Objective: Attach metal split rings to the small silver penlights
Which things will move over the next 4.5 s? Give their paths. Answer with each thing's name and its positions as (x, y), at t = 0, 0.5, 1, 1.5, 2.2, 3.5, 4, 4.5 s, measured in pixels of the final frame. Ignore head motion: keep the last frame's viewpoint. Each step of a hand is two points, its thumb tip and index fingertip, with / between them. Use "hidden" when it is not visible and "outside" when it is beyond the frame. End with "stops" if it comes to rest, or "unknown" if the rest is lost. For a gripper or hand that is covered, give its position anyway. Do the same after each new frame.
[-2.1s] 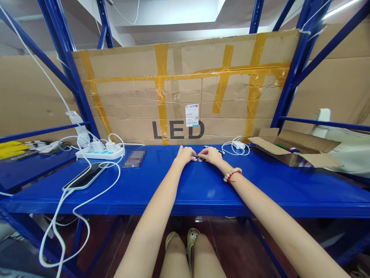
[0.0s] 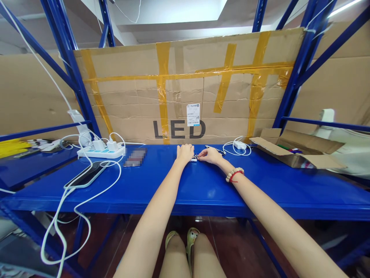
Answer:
small silver penlight: hidden hidden hidden (210, 147) (210, 147) (208, 147) (199, 139) (195, 143)
left hand: (193, 146)/(193, 151) (198, 153)/(194, 150) (196, 150)/(192, 150) (194, 149)/(191, 149) (196, 152)/(192, 152) (200, 154)/(198, 149) (199, 148)/(197, 144) (194, 147)/(195, 145)
right hand: (199, 159)/(198, 157) (199, 159)/(199, 157) (197, 159)/(199, 159) (196, 158)/(197, 160) (200, 157)/(199, 158) (210, 148)/(209, 149) (201, 141)/(196, 137) (198, 145)/(195, 143)

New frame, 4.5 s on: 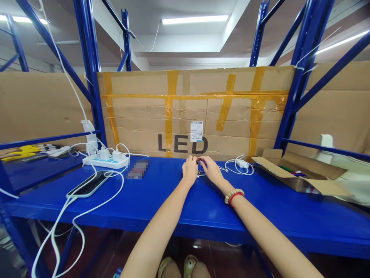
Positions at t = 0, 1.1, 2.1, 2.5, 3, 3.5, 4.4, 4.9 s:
left hand: (197, 163)/(198, 161) (194, 155)/(193, 162) (195, 156)/(192, 164) (196, 160)/(194, 165) stops
right hand: (201, 161)/(198, 159) (198, 161)/(195, 162) (196, 166)/(194, 164) (197, 166)/(195, 165) (195, 168)/(193, 169) (194, 167)/(198, 174) (195, 166)/(193, 167) (194, 168)/(200, 175)

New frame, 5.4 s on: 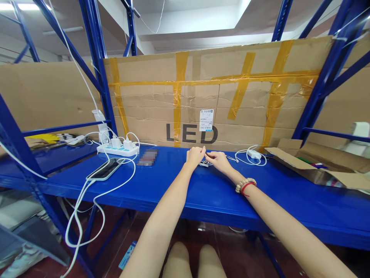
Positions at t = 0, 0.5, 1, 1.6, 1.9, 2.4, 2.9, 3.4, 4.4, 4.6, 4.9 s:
metal split ring: hidden hidden hidden hidden hidden (210, 161) (209, 163) (206, 152) (209, 153) (206, 157) (208, 161)
left hand: (204, 147)/(204, 155) (205, 147)/(204, 155) (201, 145)/(203, 155) (196, 147)/(200, 154) (195, 146)/(200, 152) (206, 152)/(207, 160) (202, 151)/(204, 159) (205, 148)/(207, 158) (207, 160)/(204, 166) stops
right hand: (205, 155)/(210, 162) (206, 154)/(207, 159) (210, 151)/(210, 157) (210, 153)/(211, 160) (212, 152)/(208, 152) (212, 161)/(211, 164) (210, 166)/(209, 167) (206, 150)/(206, 153) (208, 151)/(208, 153) (206, 156)/(207, 159) (209, 160)/(211, 162)

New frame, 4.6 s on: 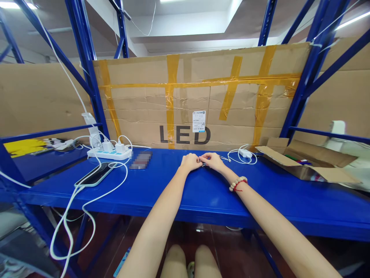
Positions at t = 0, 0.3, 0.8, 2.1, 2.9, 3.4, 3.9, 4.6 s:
left hand: (200, 162)/(198, 167) (200, 162)/(198, 165) (200, 159)/(197, 163) (204, 157)/(201, 165) stops
right hand: (200, 157)/(200, 160) (202, 161)/(204, 163) (203, 160)/(205, 162) (207, 161)/(207, 161) stops

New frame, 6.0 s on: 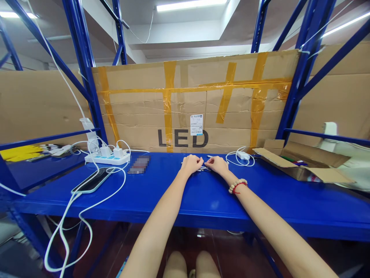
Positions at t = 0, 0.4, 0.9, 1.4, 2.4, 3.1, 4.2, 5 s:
small silver penlight: (210, 156) (210, 156) (210, 156) (210, 156) (210, 156) (215, 160) (213, 162) (208, 164)
right hand: (206, 164)/(207, 165) (208, 164)/(207, 165) (207, 163)/(208, 164) (209, 159)/(210, 159) (213, 162)/(216, 158) (215, 163)/(213, 159) (213, 164)/(211, 161) (209, 166)/(207, 164)

